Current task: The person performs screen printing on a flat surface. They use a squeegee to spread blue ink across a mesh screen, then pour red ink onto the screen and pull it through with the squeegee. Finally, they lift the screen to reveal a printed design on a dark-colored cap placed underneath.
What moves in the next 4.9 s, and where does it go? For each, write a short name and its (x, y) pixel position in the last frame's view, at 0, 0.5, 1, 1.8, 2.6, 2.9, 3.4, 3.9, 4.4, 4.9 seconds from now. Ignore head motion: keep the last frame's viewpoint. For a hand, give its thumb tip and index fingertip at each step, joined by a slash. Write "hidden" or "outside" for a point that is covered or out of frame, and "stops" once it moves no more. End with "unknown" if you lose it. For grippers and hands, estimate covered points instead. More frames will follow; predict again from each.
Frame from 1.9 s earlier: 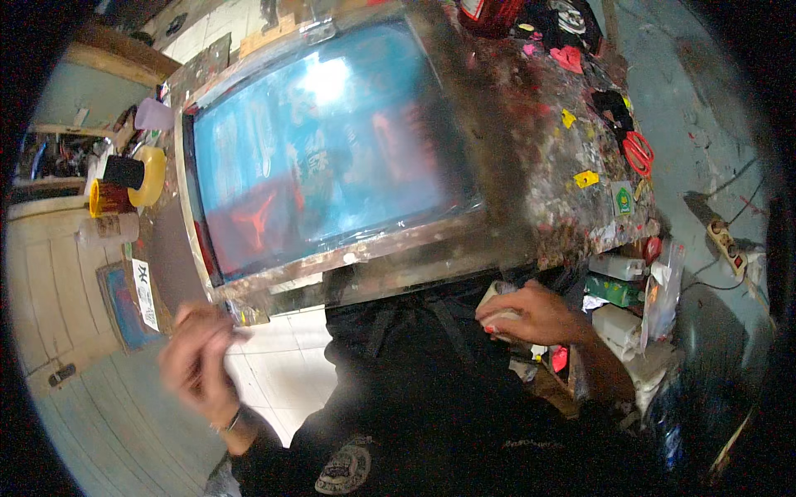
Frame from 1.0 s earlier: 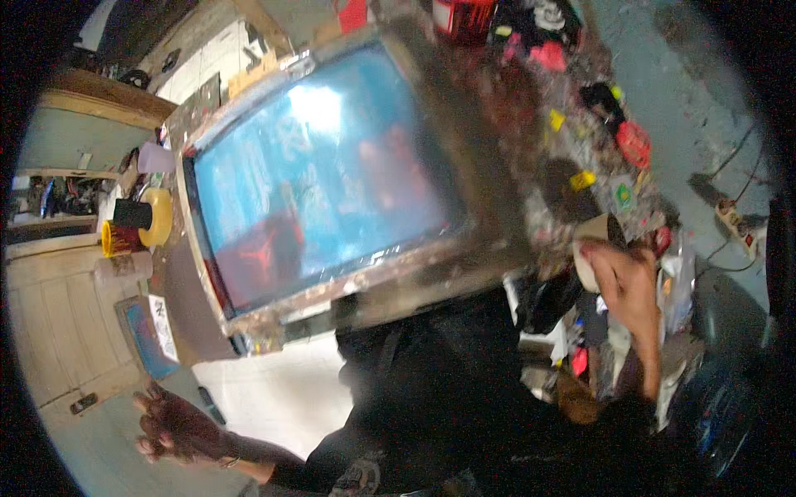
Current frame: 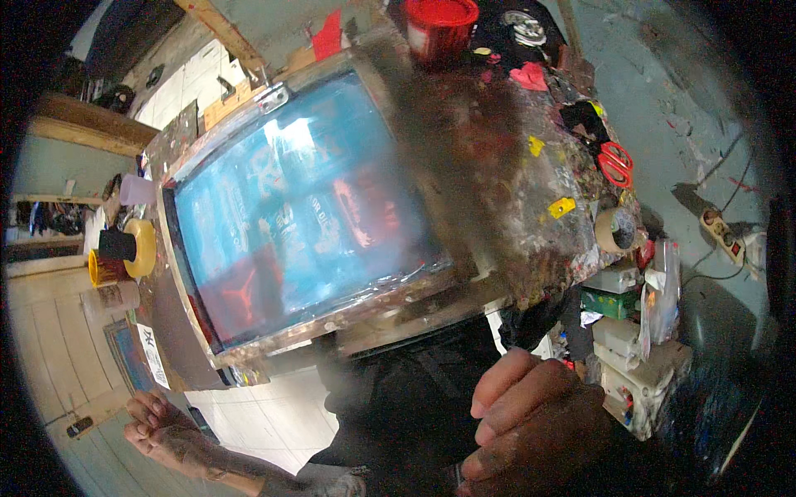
roll of clear tape: (617, 230) (617, 230) (617, 230) (617, 230) (617, 230) (617, 230) (617, 230) (602, 211) (541, 321) (474, 341)
strip of clear tape: hidden (317, 192) (329, 174) (334, 171) (340, 176) (341, 173) hidden hidden hidden hidden
left hand: (159, 443)/(151, 423) (251, 221)/(251, 223) (272, 203)/(267, 206) (280, 197)/(270, 196) (331, 202)/(323, 170) (330, 211)/(316, 177) (327, 183)/(319, 151) (279, 245)/(268, 212) (526, 344)/(538, 303) (453, 336)/(451, 328)
right hand: (476, 425)/(476, 393) (391, 155)/(395, 156) (387, 146)/(399, 145) (400, 139)/(403, 133) (357, 188)/(372, 152) (360, 180)/(383, 152) (351, 167)/(367, 142) (596, 187)/(612, 164) (549, 322)/(541, 307) (468, 354)/(468, 306)

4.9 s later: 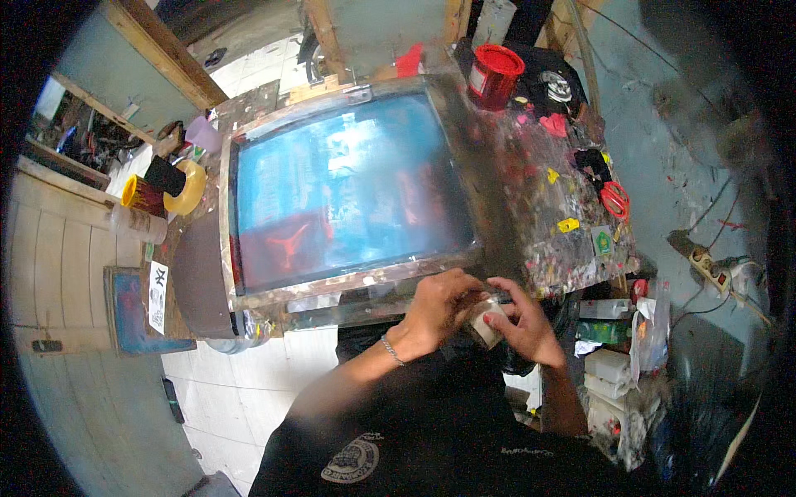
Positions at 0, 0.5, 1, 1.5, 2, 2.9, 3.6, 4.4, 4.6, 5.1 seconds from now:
roll of clear tape: (490, 318) (476, 337) (555, 367) (591, 264) (620, 247) stops
strip of clear tape: hidden hidden hidden hidden hidden (380, 167) (391, 157) (386, 155) (386, 151) hidden
left hand: (478, 300)/(477, 293) (325, 246)/(321, 255) (118, 415)/(116, 406) (135, 368)/(148, 363) (142, 302)/(140, 265) (308, 173)/(304, 171) (340, 164)/(331, 159) (338, 164)/(310, 153) (343, 165)/(326, 150) (355, 172)/(343, 147)
right hand: (485, 326)/(489, 285) (480, 359)/(462, 314) (519, 409)/(505, 395) (580, 265)/(572, 252) (618, 254)/(639, 224) (450, 152)/(450, 155) (447, 136)/(456, 137) (413, 162)/(420, 159) (414, 167)/(424, 161) (409, 155)/(423, 146)

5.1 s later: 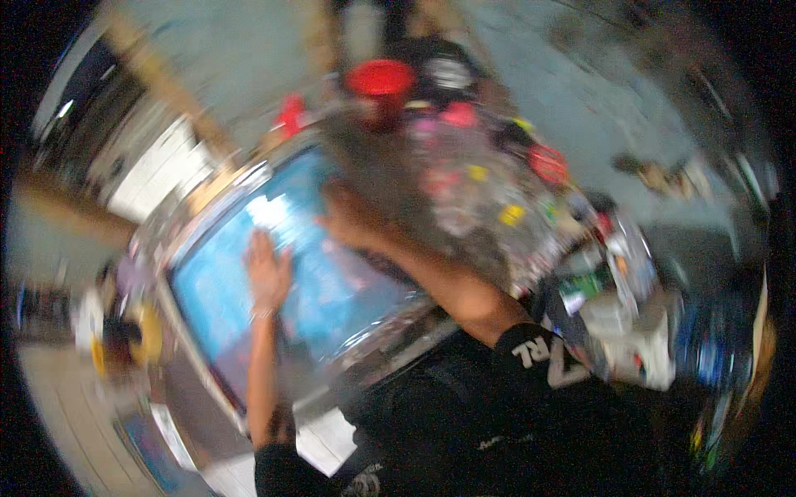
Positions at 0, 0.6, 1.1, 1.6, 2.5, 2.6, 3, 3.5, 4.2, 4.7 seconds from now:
roll of clear tape: (575, 211) (566, 205) (487, 319) (482, 344) (544, 289) (564, 250) (563, 204) stops
left hand: (285, 253)/(263, 233) (366, 309)/(355, 280) (469, 327)/(471, 320) (294, 346)/(292, 347) outside (174, 493)/(179, 484) (177, 486)/(182, 466) (172, 485)/(187, 482) (171, 451)/(177, 453) (246, 249)/(240, 248)
right hand: (327, 218)/(337, 200) (568, 197)/(568, 193) (484, 319)/(474, 308) (478, 364)/(464, 333) (550, 309)/(537, 301) (560, 243)/(553, 233) (558, 214)/(571, 178) (564, 217)/(576, 176) (457, 376)/(450, 360) (340, 173)/(346, 176)

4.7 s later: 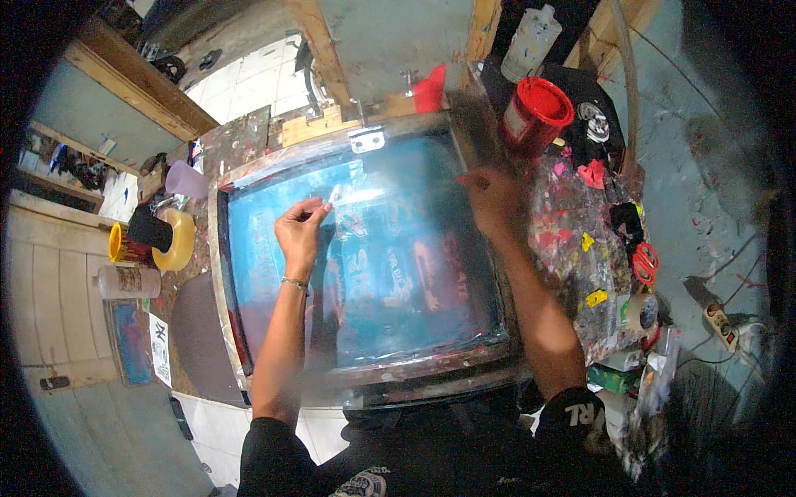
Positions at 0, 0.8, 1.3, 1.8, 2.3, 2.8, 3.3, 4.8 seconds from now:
strip of clear tape: (396, 190) (402, 184) (404, 173) (405, 158) (403, 157) (400, 157) (403, 162) (415, 230)
left hand: (327, 207)/(320, 202) (350, 203)/(336, 199) (354, 188)/(322, 180) (365, 182)/(365, 160) (356, 181)/(364, 161) (355, 169)/(357, 164) (359, 176)/(355, 166) (373, 259)/(373, 257)
right hand: (462, 178)/(466, 182) (456, 177)/(463, 172) (453, 165)/(460, 161) (447, 161)/(449, 151) (445, 158)/(447, 156) (455, 168)/(450, 163) (454, 163)/(450, 159) (476, 225)/(471, 220)

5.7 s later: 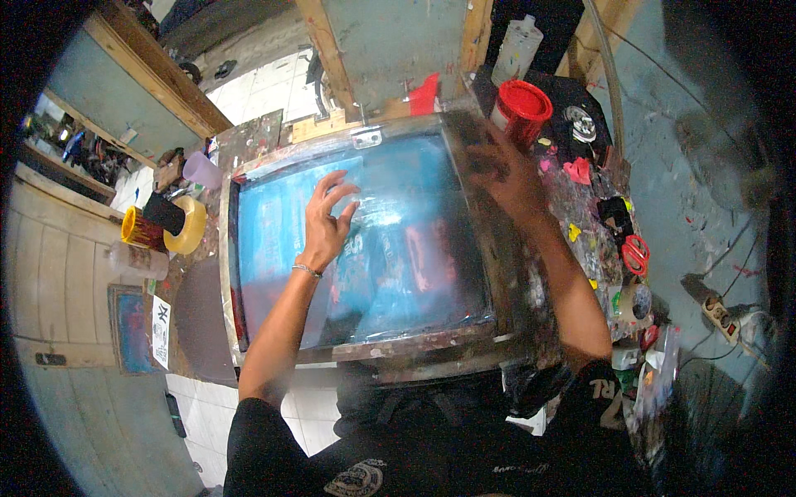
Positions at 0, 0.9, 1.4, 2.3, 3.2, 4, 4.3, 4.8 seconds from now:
left hand: (352, 201)/(354, 187) (347, 199)/(346, 193) (358, 211)/(360, 195) (391, 211)/(385, 199) (365, 208)/(363, 204) (361, 205)/(357, 199) (350, 207)/(356, 194) (375, 327)/(360, 303)
right hand: (469, 184)/(474, 145) (457, 182)/(466, 177) (454, 199)/(450, 184) (440, 199)/(443, 189) (459, 193)/(460, 189) (466, 188)/(461, 174) (474, 182)/(463, 170) (502, 246)/(500, 233)

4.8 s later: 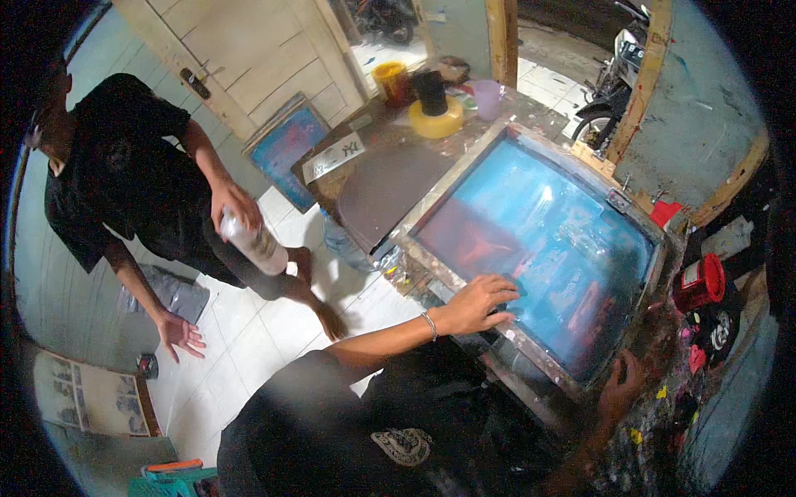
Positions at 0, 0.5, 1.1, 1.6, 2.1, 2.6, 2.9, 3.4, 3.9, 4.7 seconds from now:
red ink can: (699, 283) (699, 283) (702, 292) (643, 268) (551, 331) hidden hidden hidden hidden outside
small wooden squeegee: (705, 398) (705, 398) (705, 398) (705, 398) (716, 382) hidden hidden hidden hidden (618, 494)
left hand: (510, 322)/(519, 297) (486, 333)/(491, 314) (472, 335)/(479, 311) (544, 300)/(565, 231) (530, 326)/(540, 300) (577, 340)/(588, 310) (547, 342)/(554, 302) (551, 380)/(563, 333) (550, 412)/(572, 355) outside/(545, 489)
right hand: (618, 363)/(624, 353) (600, 395)/(614, 387) (678, 284)/(706, 298) (585, 290)/(652, 257) (710, 355)/(718, 362) (605, 301)/(616, 284) (580, 312)/(592, 293) (606, 343)/(619, 329) (610, 366)/(624, 352) (588, 493)/(611, 490)

